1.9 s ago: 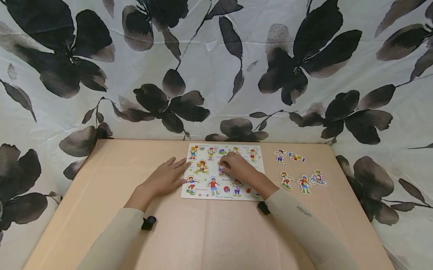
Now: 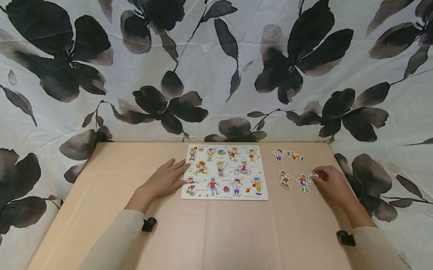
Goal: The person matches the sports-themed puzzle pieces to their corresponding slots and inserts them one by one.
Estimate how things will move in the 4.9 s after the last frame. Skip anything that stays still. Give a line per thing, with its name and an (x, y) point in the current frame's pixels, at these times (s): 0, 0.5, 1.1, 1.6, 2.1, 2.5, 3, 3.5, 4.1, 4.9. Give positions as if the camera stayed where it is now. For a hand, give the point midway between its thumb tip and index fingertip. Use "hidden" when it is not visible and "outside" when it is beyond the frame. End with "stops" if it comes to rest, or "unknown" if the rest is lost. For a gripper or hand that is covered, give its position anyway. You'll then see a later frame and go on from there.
child on bicycle puzzle piece: (316, 178) (316, 176) (296, 170) (266, 167) (248, 167) (242, 169) stops
right hand: (313, 176) (317, 176) (297, 169) (265, 165) (246, 167) (240, 169) (239, 169) (256, 164) (284, 178) (283, 180)

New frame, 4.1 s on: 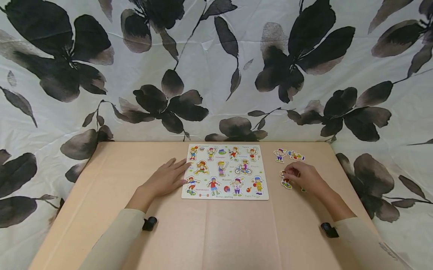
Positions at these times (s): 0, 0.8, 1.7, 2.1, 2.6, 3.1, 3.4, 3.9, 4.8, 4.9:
child on green skateboard puzzle piece: (286, 179) (284, 178) (247, 176) (226, 177) (203, 183) (193, 186) stops
right hand: (285, 175) (284, 177) (245, 174) (222, 175) (200, 183) (191, 184) (189, 184) (189, 185) (207, 178) (213, 177)

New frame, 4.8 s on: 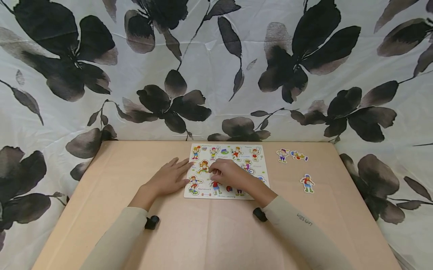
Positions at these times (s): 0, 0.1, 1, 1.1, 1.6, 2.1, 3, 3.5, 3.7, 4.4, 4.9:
red-shirted roller skater puzzle piece: (308, 183) (308, 183) (308, 183) (308, 183) (308, 182) (306, 182) (266, 177) (240, 179) (231, 181) (215, 188) (215, 189)
right hand: (209, 177) (215, 176) (289, 172) (295, 175) (307, 183) (305, 182) (264, 177) (237, 179) (228, 181) (211, 188) (212, 190)

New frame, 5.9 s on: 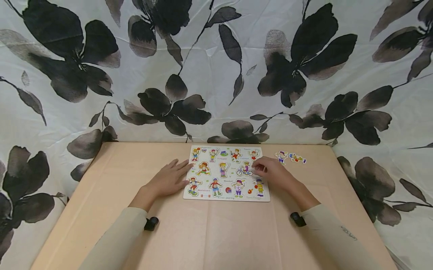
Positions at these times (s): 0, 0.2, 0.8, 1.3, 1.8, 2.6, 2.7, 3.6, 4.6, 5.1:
child in white and purple puzzle piece: (281, 157) (281, 158) (281, 158) (280, 158) (277, 160) (257, 172) (254, 175) (239, 189) stops
right hand: (252, 171) (264, 166) (281, 158) (281, 158) (279, 159) (256, 173) (253, 176) (237, 190) (261, 175) (289, 165)

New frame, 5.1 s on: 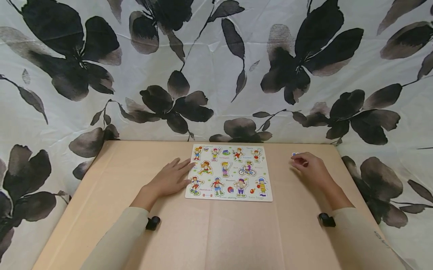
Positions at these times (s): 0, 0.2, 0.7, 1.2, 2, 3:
blue-capped child in yellow puzzle piece: (296, 156) (299, 157) (299, 157) (299, 159) (290, 167) (263, 186)
right hand: (292, 163) (298, 159) (300, 157) (300, 159) (290, 167) (265, 185)

